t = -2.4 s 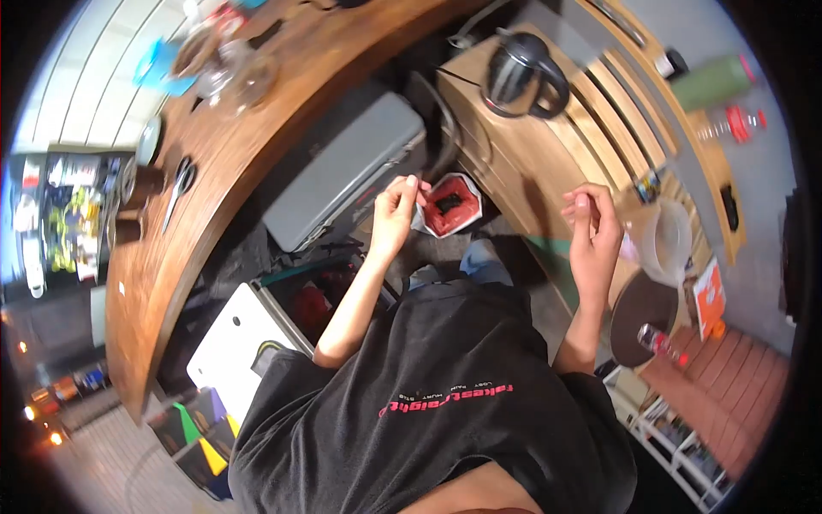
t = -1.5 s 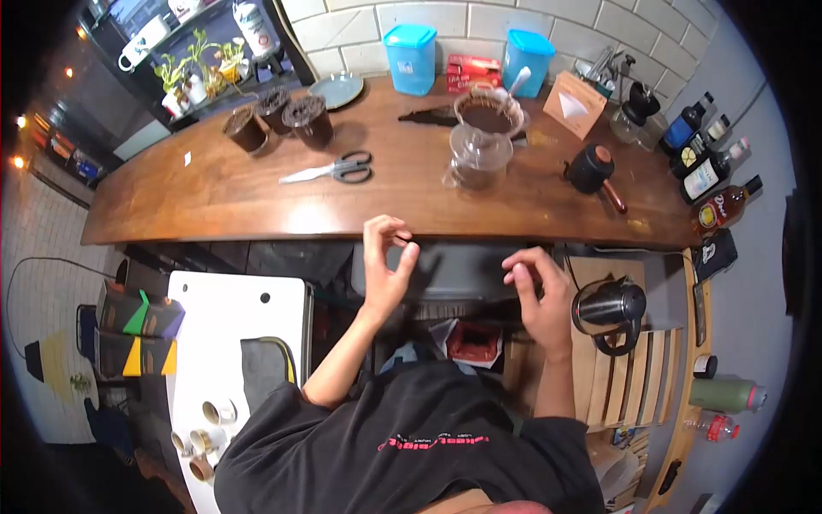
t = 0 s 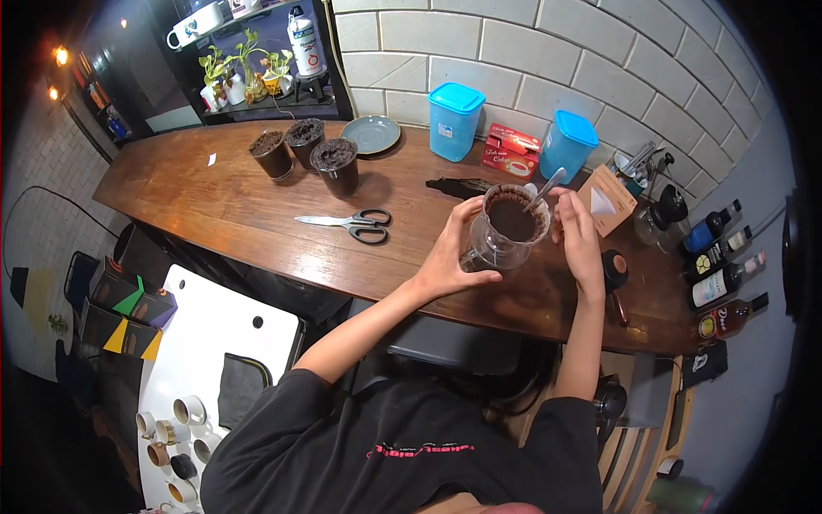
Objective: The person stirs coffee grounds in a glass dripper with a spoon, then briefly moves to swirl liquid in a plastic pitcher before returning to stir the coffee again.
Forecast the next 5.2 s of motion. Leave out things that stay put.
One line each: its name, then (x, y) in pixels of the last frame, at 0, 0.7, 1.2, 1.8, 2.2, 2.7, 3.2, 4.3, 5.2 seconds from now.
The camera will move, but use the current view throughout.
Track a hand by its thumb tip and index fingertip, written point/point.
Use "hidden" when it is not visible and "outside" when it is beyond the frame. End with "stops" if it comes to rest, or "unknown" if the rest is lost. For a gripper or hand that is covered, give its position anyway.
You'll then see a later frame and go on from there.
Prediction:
left hand: (501, 281)/(481, 200) (500, 273)/(489, 221) stops
right hand: (564, 195)/(548, 198) (548, 194)/(545, 194) (542, 193)/(538, 195) (549, 212)/(540, 203) (551, 216)/(542, 204) (547, 207)/(542, 201) (540, 216)/(534, 208) (546, 212)/(541, 205) (547, 212)/(540, 205)

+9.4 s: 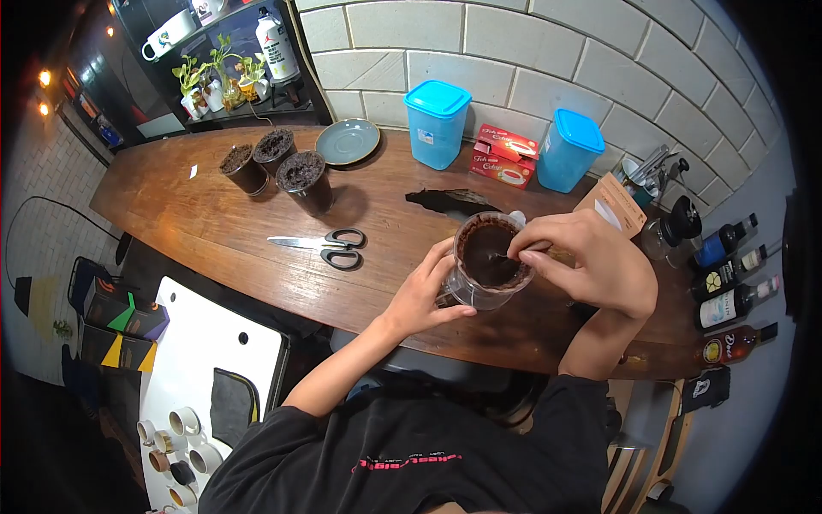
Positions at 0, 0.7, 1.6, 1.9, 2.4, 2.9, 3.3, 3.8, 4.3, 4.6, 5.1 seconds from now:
right hand: (528, 258)/(522, 246) (530, 265)/(518, 252) (523, 259)/(517, 246) (530, 264)/(520, 249) (535, 266)/(526, 253) (531, 259)/(525, 246) (533, 250)/(527, 236) (527, 258)/(522, 245) (527, 251)/(520, 241) (511, 256)/(509, 244) (515, 254)/(511, 241)

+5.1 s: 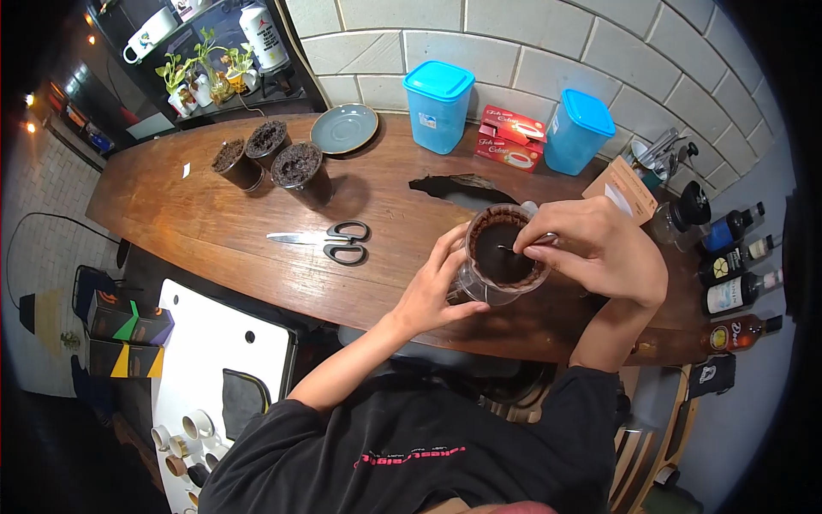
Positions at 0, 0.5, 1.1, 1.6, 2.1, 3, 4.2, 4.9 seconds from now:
left hand: (488, 309)/(478, 246) (491, 310)/(481, 248) (482, 308)/(486, 229) (478, 307)/(487, 242) (477, 309)/(487, 235) (478, 306)/(488, 243) stops

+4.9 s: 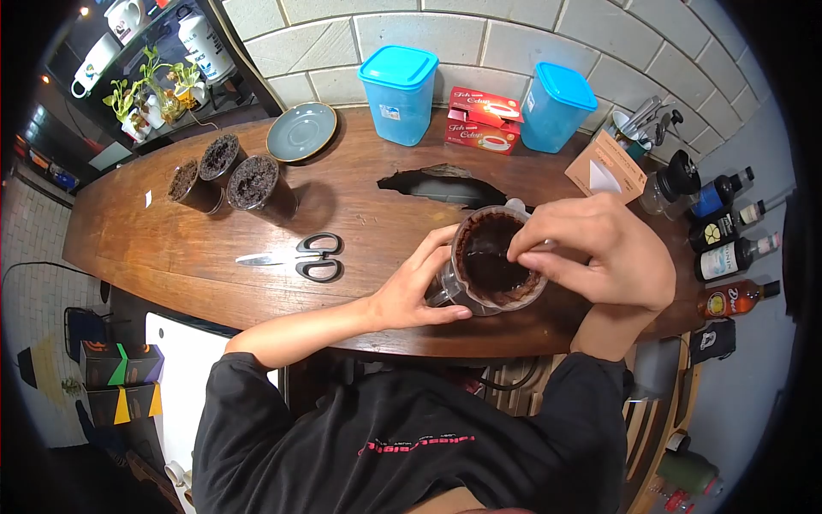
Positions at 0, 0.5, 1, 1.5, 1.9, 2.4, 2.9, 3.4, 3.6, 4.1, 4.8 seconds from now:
right hand: (533, 264)/(526, 252) (533, 262)/(529, 248) (538, 261)/(526, 251) (533, 257)/(536, 247) (536, 254)/(543, 239) (531, 258)/(537, 239) (536, 261)/(541, 242) (535, 265)/(539, 248) (533, 261)/(537, 245) (531, 254)/(538, 239) (534, 250)/(541, 235)

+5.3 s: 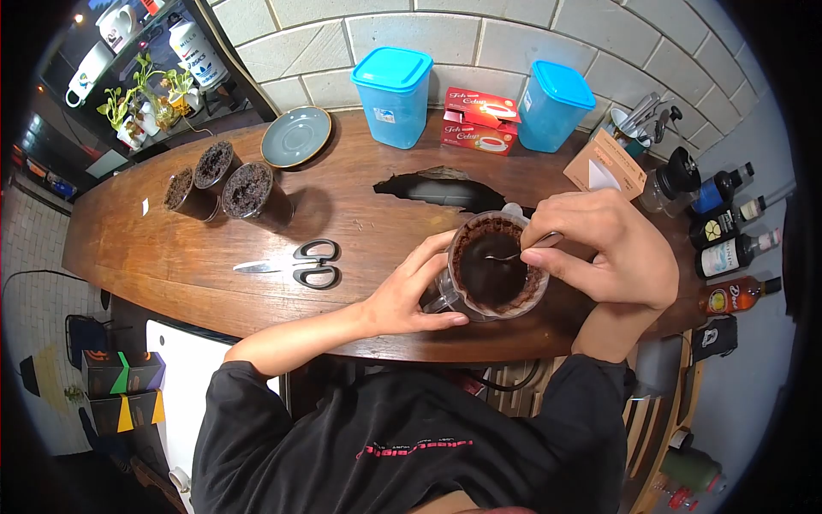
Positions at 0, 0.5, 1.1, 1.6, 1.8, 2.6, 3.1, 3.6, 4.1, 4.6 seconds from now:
metal spoon: (519, 254) (519, 256) (521, 258) (522, 249) (531, 237) (528, 289) (544, 268) (534, 256) (540, 272) (522, 294)
right hand: (532, 262)/(540, 246) (531, 265)/(539, 246) (533, 266)/(539, 250) (536, 257)/(540, 241) (547, 243)/(553, 228) (531, 291)/(538, 285) (572, 256)/(566, 274) (582, 239)/(572, 258) (575, 266)/(577, 272) (527, 299)/(542, 290)

